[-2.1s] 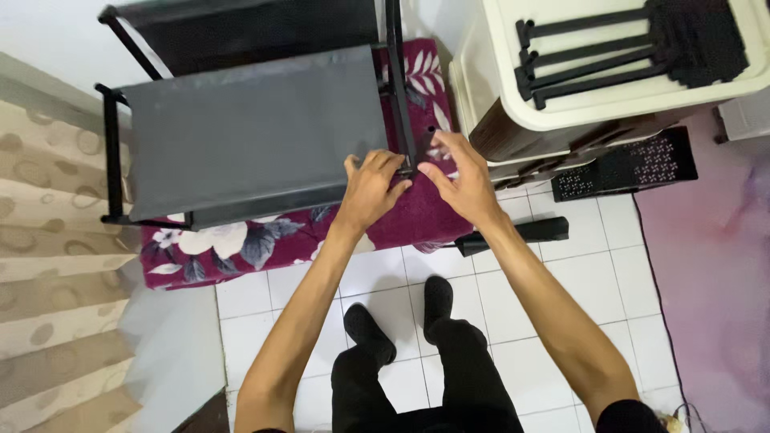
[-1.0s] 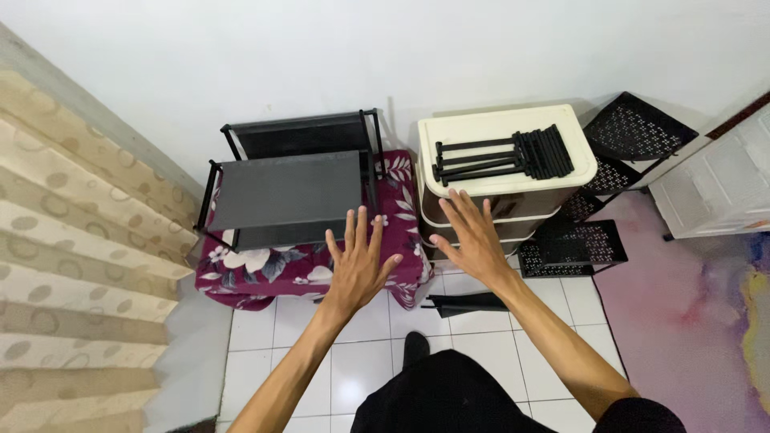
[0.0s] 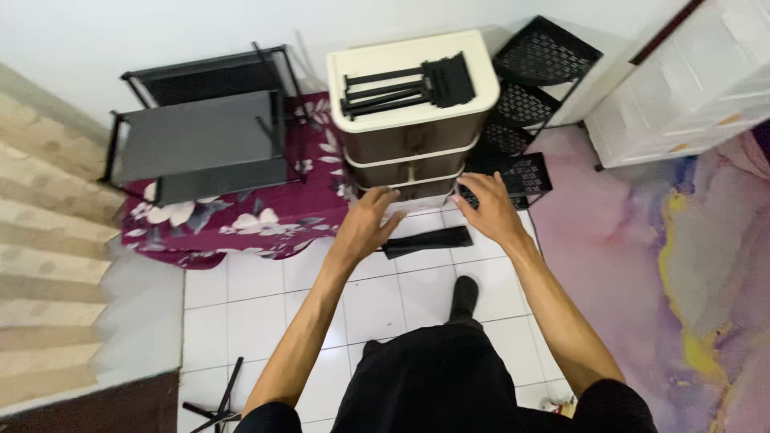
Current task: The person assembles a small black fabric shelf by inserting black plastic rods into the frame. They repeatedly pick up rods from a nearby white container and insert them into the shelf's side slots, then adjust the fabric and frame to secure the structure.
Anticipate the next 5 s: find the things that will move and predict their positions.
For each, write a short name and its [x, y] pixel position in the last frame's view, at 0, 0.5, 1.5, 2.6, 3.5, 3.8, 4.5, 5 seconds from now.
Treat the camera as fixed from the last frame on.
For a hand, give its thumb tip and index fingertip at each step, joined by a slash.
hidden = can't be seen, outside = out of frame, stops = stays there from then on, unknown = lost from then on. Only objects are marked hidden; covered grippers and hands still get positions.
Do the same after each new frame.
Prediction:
short black plastic rod: hidden [485, 51] [473, 56] [461, 70] [457, 79] [456, 79] [427, 91] [288, 189]
short black plastic rod: hidden hidden [471, 58] [471, 58] [471, 59] [473, 61] [451, 85] [332, 162]
left hand: [404, 216]/[396, 194] [471, 122]/[465, 117] [471, 112]/[470, 95] [460, 89]/[458, 89] [451, 93]/[452, 92] [451, 94]/[451, 93] [425, 111]/[422, 107] [301, 200]/[301, 192]
right hand: [455, 199]/[460, 181] [523, 111]/[521, 100] [469, 89]/[470, 81] [480, 83]/[480, 79] [475, 87]/[472, 80] [475, 84]/[476, 81] [454, 118]/[448, 106] [347, 187]/[341, 172]

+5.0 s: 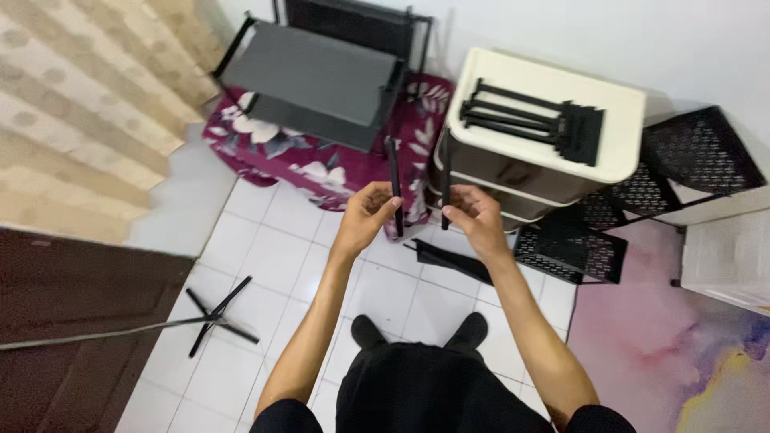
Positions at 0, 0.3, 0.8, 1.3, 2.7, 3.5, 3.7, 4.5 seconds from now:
short black plastic rod: [396, 186] [306, 189] [249, 141] [204, 65] [237, 28] [233, 27] [239, 26] [187, 23]
short black plastic rod: [446, 180] [388, 171] [339, 112] [297, 39] [266, 10] [270, 17] [269, 13] [281, 32]
left hand: [398, 200]/[400, 191] [312, 201]/[313, 193] [255, 152]/[255, 148] [212, 78]/[215, 72] [250, 32]/[254, 36] [248, 31]/[250, 35] [250, 32]/[250, 37] [199, 48]/[197, 37]
right hand: [445, 208]/[446, 190] [372, 200]/[375, 174] [313, 127]/[317, 118] [266, 39]/[272, 31] [236, 1]/outside [238, 9]/[244, 4] [234, 4]/outside [179, 31]/[181, 25]

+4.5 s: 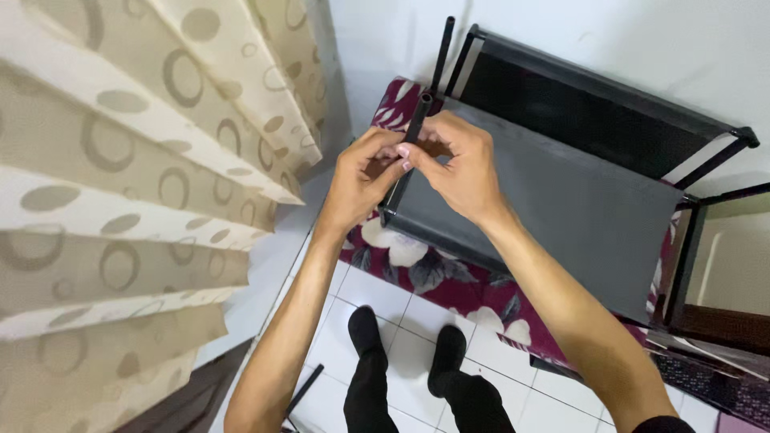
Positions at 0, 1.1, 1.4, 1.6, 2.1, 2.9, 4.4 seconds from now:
short black plastic rod: [415, 126] [374, 182] [376, 180] [375, 185] [380, 180] [466, 253] [466, 253]
gray fabric shelf panel with black frame: [590, 106] [590, 106] [590, 106] [590, 106] [590, 106] [590, 106] [608, 97]
left hand: [411, 162]/[409, 140] [386, 199]/[381, 190] [386, 198]/[379, 187] [387, 199]/[379, 188] [386, 201]/[380, 194] [472, 228]/[462, 225] [552, 63]/[558, 55]
right hand: [402, 147]/[404, 133] [375, 183]/[393, 179] [375, 182]/[392, 176] [376, 186]/[394, 180] [378, 182]/[396, 179] [504, 192]/[508, 186] [665, 121]/[672, 105]

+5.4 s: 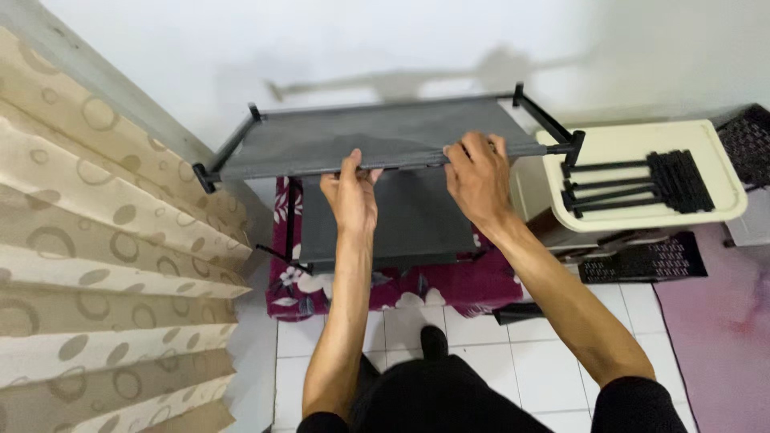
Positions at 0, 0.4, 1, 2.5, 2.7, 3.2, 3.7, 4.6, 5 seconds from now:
gray fabric shelf panel with black frame: [385, 135] [364, 143] [378, 168] [386, 175] [383, 174] [390, 175] [384, 180] [364, 191] [363, 196]
left hand: [356, 145]/[354, 143] [355, 195]/[343, 185] [359, 214]/[354, 209] [461, 241]/[458, 235] [480, 228]/[481, 232] [501, 233]/[496, 232] [469, 174]/[463, 170] [479, 122]/[482, 118] [474, 124]/[477, 121]
right hand: [447, 159]/[447, 154] [611, 174]/[616, 154] [534, 214]/[531, 212] [523, 212]/[521, 210] [524, 209]/[521, 207] [523, 210]/[521, 208] [522, 216]/[519, 212] [521, 158]/[527, 151] [499, 119]/[495, 109]

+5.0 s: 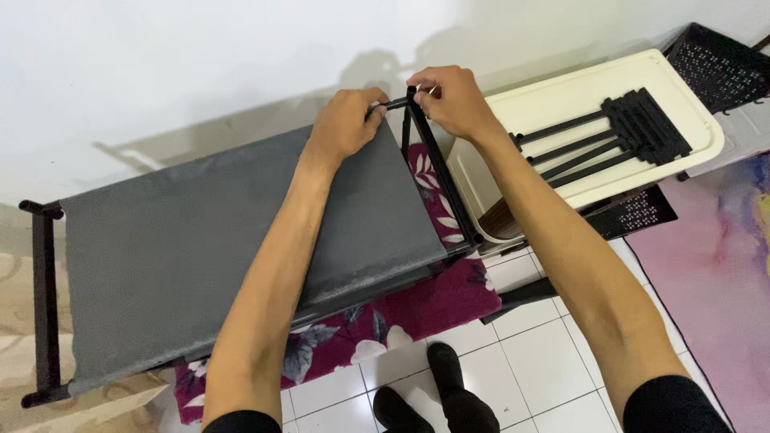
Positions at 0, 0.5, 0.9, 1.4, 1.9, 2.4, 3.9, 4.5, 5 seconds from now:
gray fabric shelf panel with black frame: [241, 253] [234, 247] [219, 249] [222, 249] [233, 262] [244, 252] [263, 251] [263, 251] [252, 244]
left hand: [383, 109]/[386, 103] [380, 107]/[383, 103] [378, 103]/[381, 96] [379, 101]/[380, 99] [384, 99]/[381, 103] [385, 103]/[388, 104] [280, 131]/[270, 117] outside [18, 219]/[47, 192]
right hand: [417, 95]/[407, 82] [407, 94]/[406, 85] [405, 92]/[404, 84] [406, 97]/[406, 90] [405, 87]/[407, 83] [412, 89]/[413, 86] [399, 108]/[399, 90] [97, 207]/[108, 198] outside

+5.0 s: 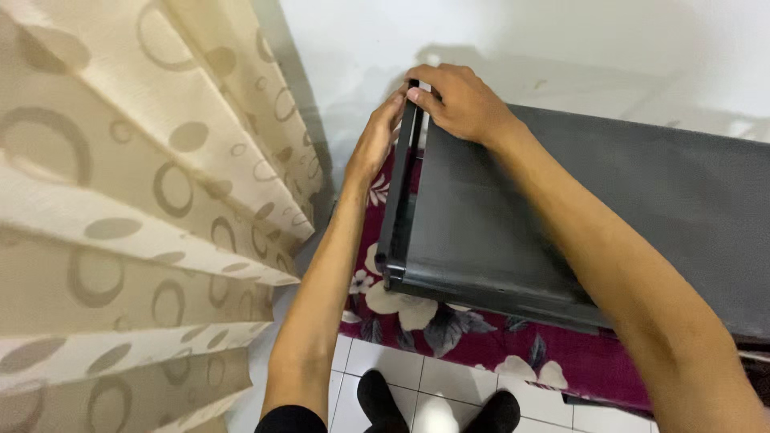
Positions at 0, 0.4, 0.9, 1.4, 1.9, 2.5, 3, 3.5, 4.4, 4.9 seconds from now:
gray fabric shelf panel with black frame: [590, 216] [585, 205] [587, 203] [588, 205] [588, 213] [593, 224] [567, 240] [561, 240] [520, 260] [616, 276]
left hand: [398, 91]/[409, 80] [412, 97]/[431, 106] [399, 91]/[422, 112] [407, 97]/[423, 112] [417, 118]/[423, 115] [355, 197]/[368, 194] [375, 257]/[361, 240] [378, 254]/[365, 235] [370, 257]/[360, 244] [401, 293]/[386, 288]
right hand: [410, 91]/[410, 77] [415, 74]/[418, 73] [411, 72]/[418, 71] [409, 79]/[417, 82] [409, 82]/[416, 86] [428, 127]/[427, 103] [363, 272]/[346, 248] [369, 263]/[355, 233] [377, 264]/[350, 247] [494, 318]/[492, 292]

